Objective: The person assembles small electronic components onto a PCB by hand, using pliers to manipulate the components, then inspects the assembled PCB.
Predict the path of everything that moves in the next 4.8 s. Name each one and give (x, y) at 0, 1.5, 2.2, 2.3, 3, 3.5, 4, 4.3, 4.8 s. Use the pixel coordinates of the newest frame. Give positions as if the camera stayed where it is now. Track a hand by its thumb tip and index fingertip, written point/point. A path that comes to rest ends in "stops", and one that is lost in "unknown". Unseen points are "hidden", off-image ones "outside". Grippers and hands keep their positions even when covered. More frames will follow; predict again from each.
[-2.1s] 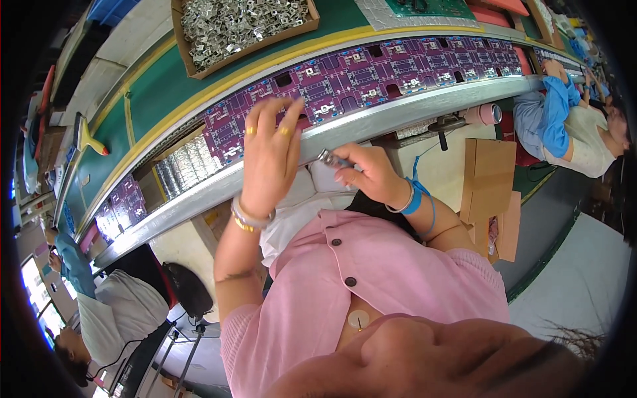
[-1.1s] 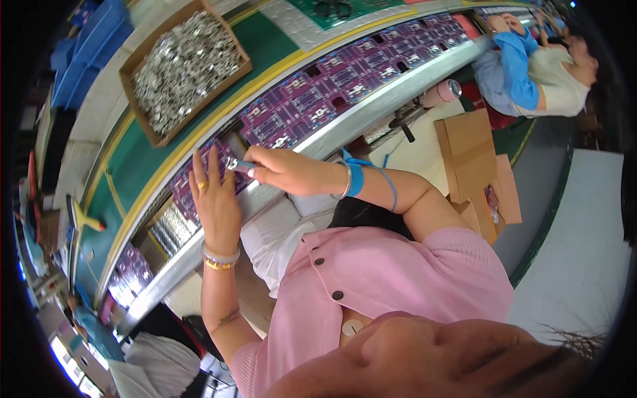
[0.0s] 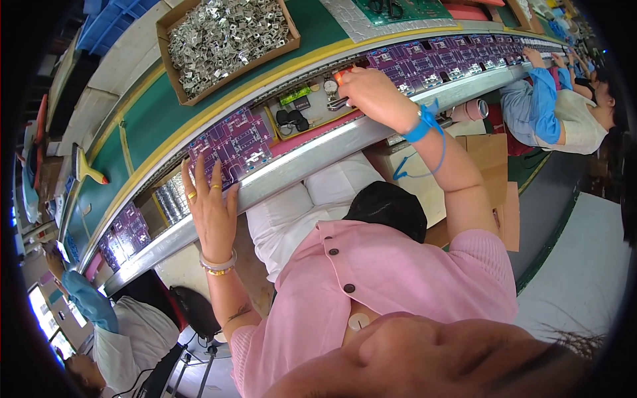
purple circuit board: (230, 148) (271, 122) stops
small metal terminal: hidden (260, 29) (290, 89) stops
small metal terminal: hidden hidden (271, 121) (271, 123) (258, 123) (245, 133) (247, 132) (243, 132) (249, 114)
left hand: (232, 186)/(216, 164) (244, 47)/(241, 38) (272, 127)/(271, 118) (272, 127)/(271, 118) (262, 130)/(262, 117) (249, 138)/(249, 129) (251, 140)/(251, 129) (247, 138)/(246, 126) (253, 119)/(250, 113)
right hand: (352, 101)/(350, 97) (266, 32)/(272, 23) (298, 94)/(295, 86) (299, 94)/(296, 86) (304, 92)/(302, 86) (301, 94)/(300, 87) (303, 96)/(301, 90) (292, 112)/(290, 101) (290, 123)/(285, 111)

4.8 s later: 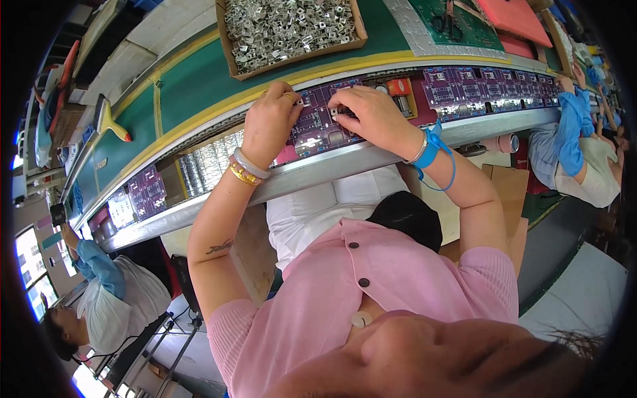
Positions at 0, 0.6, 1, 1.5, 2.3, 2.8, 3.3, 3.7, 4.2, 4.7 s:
purple circuit board: (324, 118) (324, 118) (324, 118) (324, 118) (324, 118) (308, 136) (338, 119) (388, 103) (397, 88) (408, 82)
purple circuit board: (147, 192) (147, 192) (147, 192) (147, 192) (147, 192) (147, 192) (144, 190) (160, 173) (164, 172) (212, 153)
purple circuit board: (121, 207) (121, 207) (121, 207) (121, 207) (121, 207) (121, 207) (124, 206) (129, 191) (133, 192) (162, 178)
small metal terminal: (333, 113) (360, 118) (373, 129) (360, 131) (361, 125) hidden hidden hidden hidden hidden
small metal terminal: hidden hidden hidden (298, 85) (317, 139) hidden hidden hidden hidden hidden
left hand: (301, 108)/(298, 101) (290, 76)/(288, 70) (288, 38)/(285, 31) (301, 91)/(301, 79) (311, 146)/(312, 137) (321, 139)/(316, 117) (161, 161)/(134, 172) (148, 180)/(134, 190) (158, 179)/(141, 187) (213, 170)/(188, 164)
right hand: (338, 120)/(335, 107) (365, 124)/(356, 112) (378, 135)/(377, 122) (367, 133)/(367, 131) (345, 189)/(337, 179) (336, 167)/(324, 156) (307, 129)/(294, 105) (343, 116)/(336, 93) (362, 104)/(358, 85) (373, 103)/(366, 84)

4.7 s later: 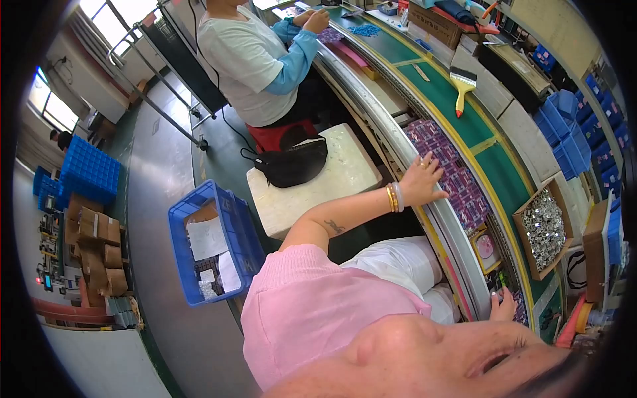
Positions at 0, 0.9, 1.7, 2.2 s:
purple circuit board: (464, 197) (472, 212) (468, 217) (468, 217)
purple circuit board: (431, 145) (441, 163) stops
left hand: (448, 196)/(440, 169) (438, 178)/(432, 152) unknown
right hand: (497, 297)/(506, 288) (496, 294)/(506, 283) (477, 303)/(485, 293) (477, 300)/(483, 291)

